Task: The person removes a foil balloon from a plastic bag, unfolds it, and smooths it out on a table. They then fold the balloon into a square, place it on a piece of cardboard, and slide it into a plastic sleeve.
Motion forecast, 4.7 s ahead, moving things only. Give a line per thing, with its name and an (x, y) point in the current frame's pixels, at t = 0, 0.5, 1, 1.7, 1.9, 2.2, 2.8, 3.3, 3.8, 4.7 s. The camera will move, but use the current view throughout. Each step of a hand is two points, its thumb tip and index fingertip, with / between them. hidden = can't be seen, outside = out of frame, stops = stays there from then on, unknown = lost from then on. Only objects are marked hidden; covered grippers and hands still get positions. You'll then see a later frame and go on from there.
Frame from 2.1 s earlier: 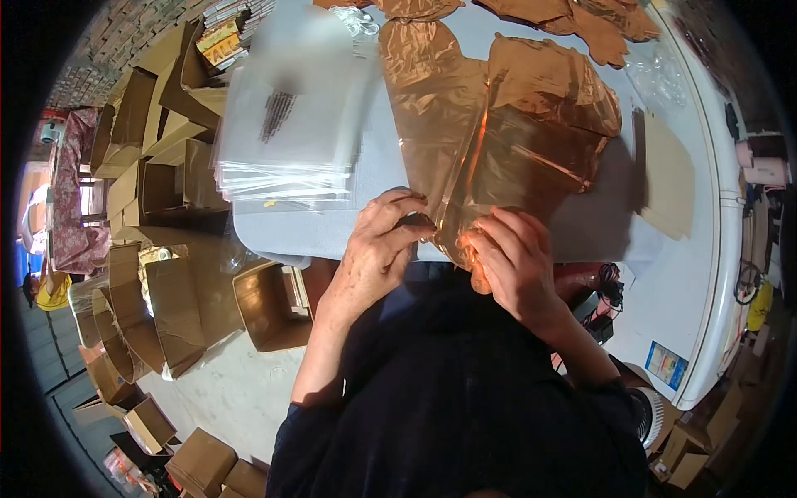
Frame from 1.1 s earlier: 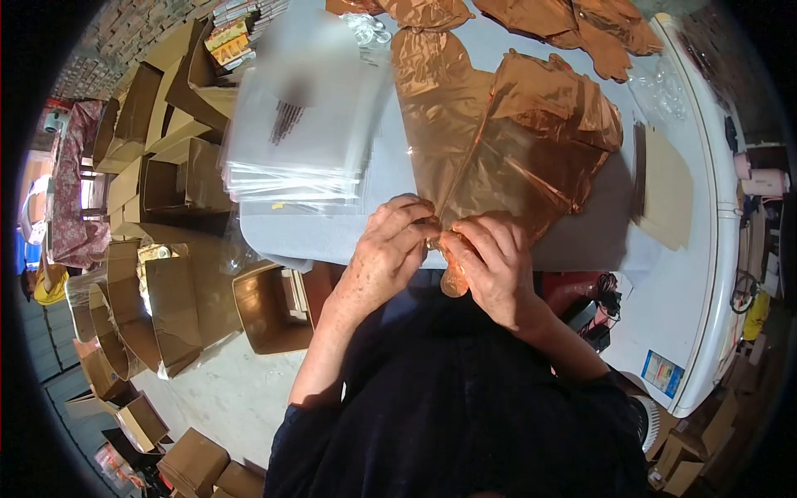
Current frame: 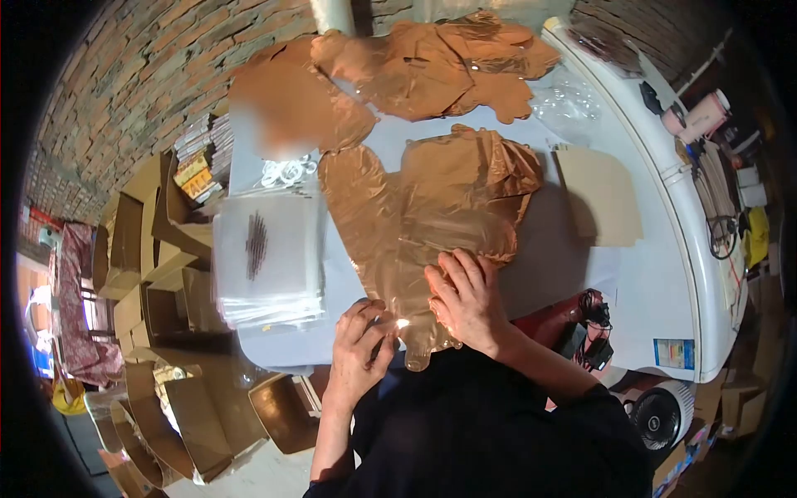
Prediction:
left hand: (387, 338)/(392, 325) (430, 265)/(427, 223) (430, 267)/(431, 228) (432, 270)/(433, 234) (432, 270)/(432, 235) (431, 269)/(431, 235) (428, 267)/(427, 232) stops
right hand: (433, 303)/(433, 270) (435, 303)/(436, 271) (494, 230)/(494, 213) (496, 215)/(481, 196) (496, 214)/(479, 194) (498, 212)/(478, 192) (434, 227)/(420, 194) (436, 221)/(424, 186) (431, 195)/(429, 167) (448, 148)/(445, 126)

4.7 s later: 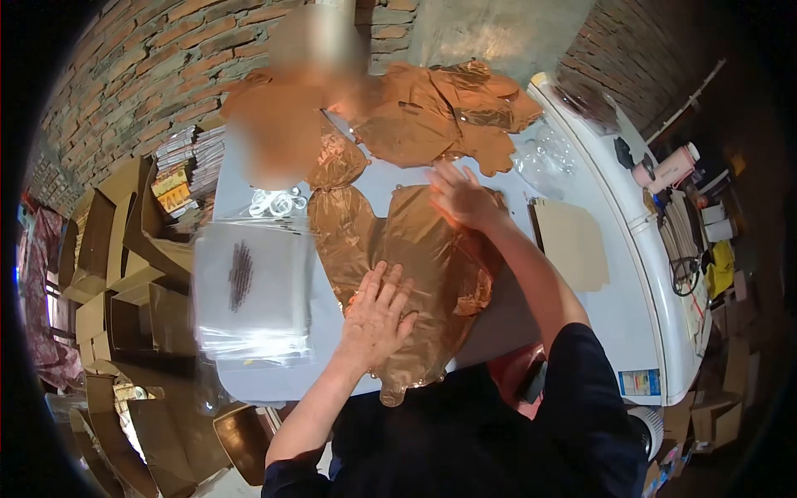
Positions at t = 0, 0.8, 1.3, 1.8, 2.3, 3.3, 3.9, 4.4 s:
copper foil balloon: (417, 268) (419, 275) (408, 283) (406, 291) (401, 292) (407, 281) (408, 274) (406, 271)
left hand: (413, 315)/(409, 280) (413, 314)/(409, 279) (401, 303)/(399, 268) (392, 306)/(397, 286) (373, 387)/(364, 367) (372, 375)/(362, 350) (333, 308)/(321, 288) (325, 286)/(333, 281)
right hand: (434, 197)/(434, 176) (448, 274)/(447, 242) (435, 345)/(424, 316) (440, 353)/(426, 337) (448, 343)/(442, 337) (443, 345)/(437, 334) (422, 294)/(420, 258) (421, 294)/(417, 260)

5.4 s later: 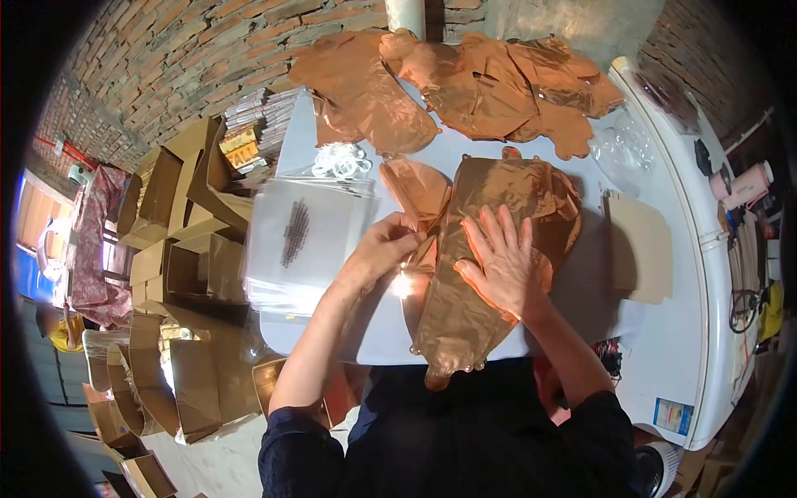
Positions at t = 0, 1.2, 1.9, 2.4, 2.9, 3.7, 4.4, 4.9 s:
copper foil balloon: (479, 251) (491, 256) (493, 254) (494, 254) (493, 255) (494, 259) stops
left hand: (423, 230)/(418, 233) (461, 235)/(463, 201) (455, 226)/(461, 191) (454, 222)/(453, 188) (461, 232)/(459, 192) (464, 247)/(459, 193) (468, 249)/(458, 194) (471, 255)/(473, 201)

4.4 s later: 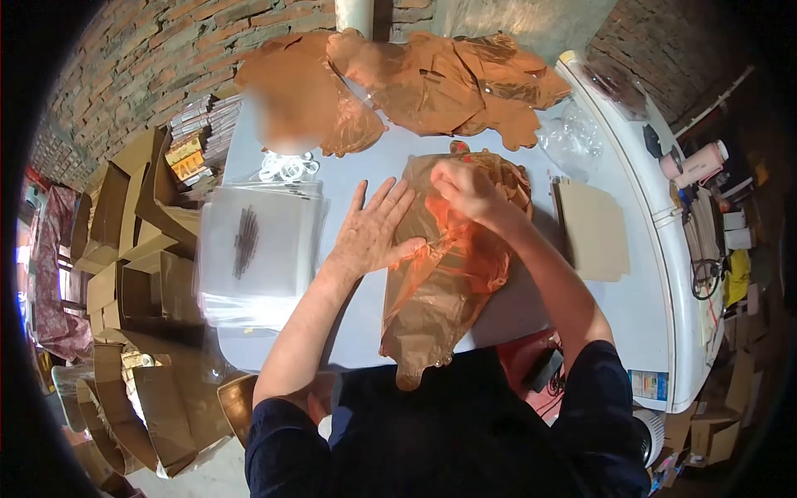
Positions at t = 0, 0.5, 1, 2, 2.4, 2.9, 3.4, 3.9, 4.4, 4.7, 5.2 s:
copper foil balloon: (448, 253) (449, 255) (449, 250) (453, 257) (451, 258) (443, 259) (447, 258) (457, 257) (459, 249) (463, 246) (456, 254)
left hand: (422, 244)/(408, 190) (426, 249)/(425, 195) (408, 346)/(422, 300) unknown
right hand: (437, 189)/(439, 184) (427, 197)/(434, 185) (421, 203)/(436, 186) (442, 187)/(439, 177) (446, 191)/(436, 175) (404, 351)/(392, 336) (394, 354)/(388, 335) (399, 357)/(381, 337) (397, 368)/(379, 340) (403, 385)/(391, 375) (472, 168)/(486, 141)

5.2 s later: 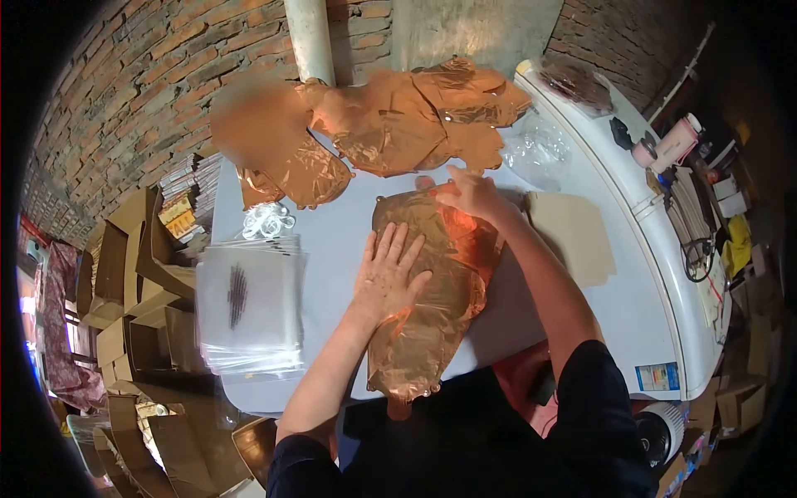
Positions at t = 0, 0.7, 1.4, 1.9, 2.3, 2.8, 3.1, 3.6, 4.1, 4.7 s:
copper foil balloon: (433, 286) (427, 285) (423, 280) (426, 283) (425, 281) (424, 284) (420, 273) (424, 267) (428, 287) (420, 291)
left hand: (428, 272)/(419, 234) (428, 272)/(419, 233) (419, 272)/(402, 237) stops
right hand: (439, 200)/(450, 170) (430, 204)/(427, 191) (405, 238)/(395, 217) (450, 187)/(464, 181) (439, 177)/(450, 172) (394, 157)/(403, 130) (367, 145)/(379, 116) (391, 129)/(401, 101) (431, 185)/(438, 175) (374, 163)/(382, 164)

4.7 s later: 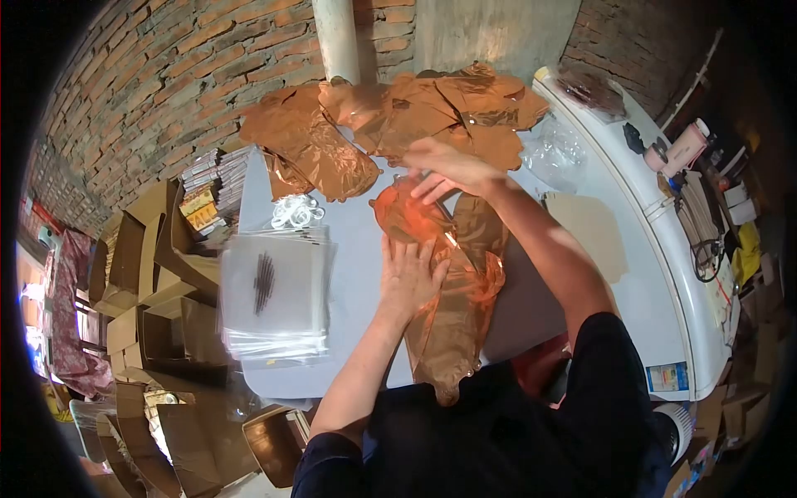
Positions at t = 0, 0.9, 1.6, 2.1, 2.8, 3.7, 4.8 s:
right hand: (408, 157)/(412, 161) (459, 218)/(453, 196) (441, 220)/(443, 191) (433, 236)/(435, 193) (431, 243)/(423, 210) (431, 244)/(424, 212) (486, 202)/(496, 196)

